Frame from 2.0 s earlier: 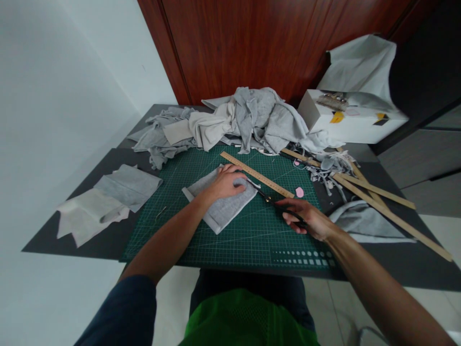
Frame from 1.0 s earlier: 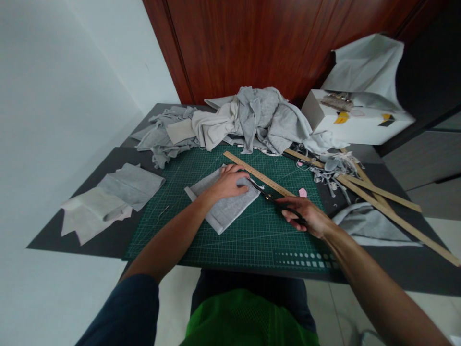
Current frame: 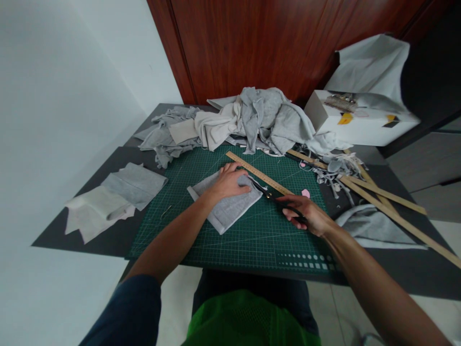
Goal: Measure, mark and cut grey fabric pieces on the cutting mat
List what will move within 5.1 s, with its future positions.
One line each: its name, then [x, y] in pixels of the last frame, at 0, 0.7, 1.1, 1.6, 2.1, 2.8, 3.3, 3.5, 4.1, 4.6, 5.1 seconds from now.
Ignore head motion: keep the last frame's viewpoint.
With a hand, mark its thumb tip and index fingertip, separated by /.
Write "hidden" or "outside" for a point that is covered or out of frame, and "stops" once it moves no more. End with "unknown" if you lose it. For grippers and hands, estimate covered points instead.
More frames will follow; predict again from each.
black tailor's scissors: [275, 200] [274, 199] [273, 198] [272, 197] [271, 198] [268, 195] [265, 192] [266, 192] [263, 189] stops
left hand: [248, 190]/[247, 178] [248, 190]/[248, 177] [248, 190]/[248, 176] [233, 177]/[237, 179] [233, 178]/[243, 170] [234, 178]/[243, 168] [233, 178]/[241, 165] [233, 178]/[240, 165] [233, 178]/[239, 163] [231, 169]/[239, 160] [229, 167]/[238, 159]
right hand: [280, 210]/[275, 202] [278, 208]/[273, 200] [278, 208]/[271, 199] [278, 208]/[271, 199] [277, 207]/[271, 199] [272, 204]/[268, 196] [269, 201]/[265, 194] [269, 201]/[265, 193] [265, 197]/[261, 190] stops

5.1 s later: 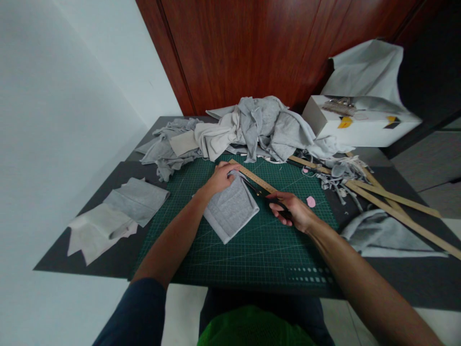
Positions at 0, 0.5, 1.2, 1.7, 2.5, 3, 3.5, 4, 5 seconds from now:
black tailor's scissors: [266, 197] [262, 193] [258, 193] [257, 192] [254, 188] [253, 187] [250, 186] [256, 190] [275, 192]
left hand: [231, 176]/[240, 167] [231, 176]/[241, 165] [230, 177]/[240, 165] [230, 177]/[240, 164] [231, 178]/[240, 164] [231, 177]/[241, 165] [231, 178]/[241, 164] [232, 178]/[241, 163] [246, 182]/[247, 186]
right hand: [268, 206]/[265, 199] [266, 200]/[264, 196] [266, 201]/[263, 195] [264, 200]/[262, 194] [260, 197]/[258, 192] [259, 196]/[256, 190] [257, 194]/[255, 189] [266, 199]/[260, 191] [275, 205]/[271, 198]

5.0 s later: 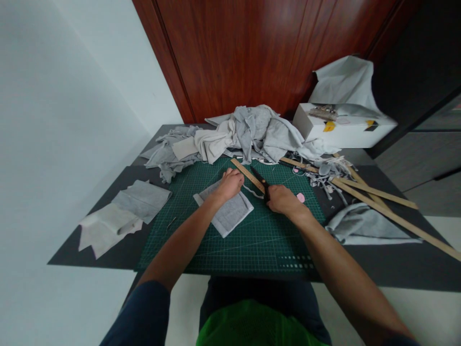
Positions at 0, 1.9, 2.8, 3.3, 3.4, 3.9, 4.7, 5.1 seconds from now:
black tailor's scissors: [264, 186] [251, 179] stops
grey fabric panel: [226, 208] [224, 206] [235, 197] [248, 193] [251, 191] [248, 190] [241, 195] [240, 192]
left hand: [241, 181]/[243, 186] [233, 187]/[235, 183] [246, 194]/[246, 186] [253, 196]/[255, 182] [249, 196]/[250, 182] [236, 198]/[235, 181] [207, 205]/[213, 179] [208, 204]/[222, 186]

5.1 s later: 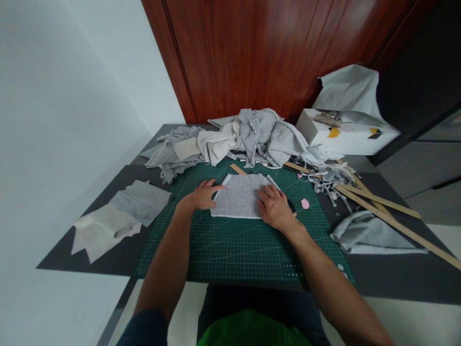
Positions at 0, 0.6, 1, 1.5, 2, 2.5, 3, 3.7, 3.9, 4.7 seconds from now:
grey fabric panel: [243, 196] [245, 196] [245, 203] [250, 209] [245, 207] [248, 196] [244, 189] [243, 192] [245, 193] [256, 204]
left hand: [211, 207]/[224, 189] [214, 199]/[220, 187] [221, 192]/[222, 186] [231, 194]/[233, 189] [232, 184]/[231, 187] [232, 178]/[235, 174] [229, 178]/[230, 176] [231, 188]/[239, 178] [240, 194]/[250, 182] [262, 203]/[260, 189]
right hand: [260, 202]/[256, 193] [276, 196]/[277, 189] [274, 192]/[265, 185] [268, 188]/[267, 177] [255, 198]/[253, 196] [270, 186]/[265, 193] [259, 189]/[253, 187] [252, 200]/[252, 186] [245, 204]/[246, 191] [259, 188]/[258, 201]

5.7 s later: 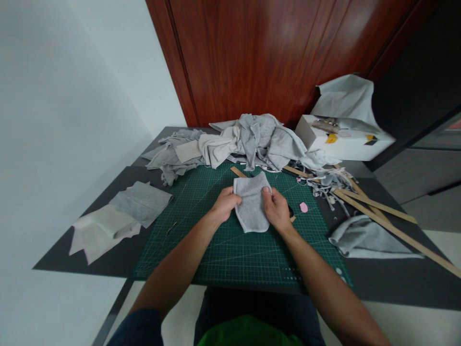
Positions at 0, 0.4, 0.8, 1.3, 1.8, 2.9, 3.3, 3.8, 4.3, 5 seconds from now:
grey fabric panel: [251, 202] [246, 201] [241, 202] [247, 217] [254, 225] [250, 223] [249, 223] [253, 219] [255, 216] [257, 206]
left hand: [240, 203]/[245, 195] [236, 184]/[231, 186] [237, 185]/[230, 174] [247, 208]/[254, 193] [260, 211]/[252, 207] [258, 198]/[253, 198] [257, 199]/[254, 191] [250, 204]/[256, 193] [253, 208]/[241, 205] [240, 194]/[239, 188]
right hand: [265, 188]/[267, 201] [256, 195]/[260, 206] [262, 197]/[262, 195] [252, 201]/[253, 203] [253, 196]/[252, 197] [256, 195]/[256, 198] [258, 194]/[257, 195] [270, 187]/[269, 190] [271, 188]/[269, 189] [279, 184]/[279, 187]

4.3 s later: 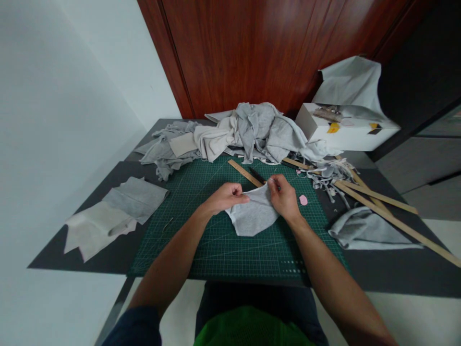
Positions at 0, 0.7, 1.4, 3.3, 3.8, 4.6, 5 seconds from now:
grey fabric panel: [253, 210] [255, 200] [252, 193] [231, 207] [151, 213] [144, 207] [128, 202]
left hand: [251, 202]/[238, 200] [238, 188]/[236, 182] [226, 174]/[226, 170] [214, 198]/[217, 189] [144, 193]/[151, 192] [139, 190]/[140, 180] [179, 179]/[179, 165]
right hand: [269, 181]/[267, 183] [278, 177]/[277, 180] [281, 175]/[280, 178] [251, 183]/[250, 174] [174, 200]/[166, 201] [162, 202]/[161, 195] [194, 195]/[192, 185]

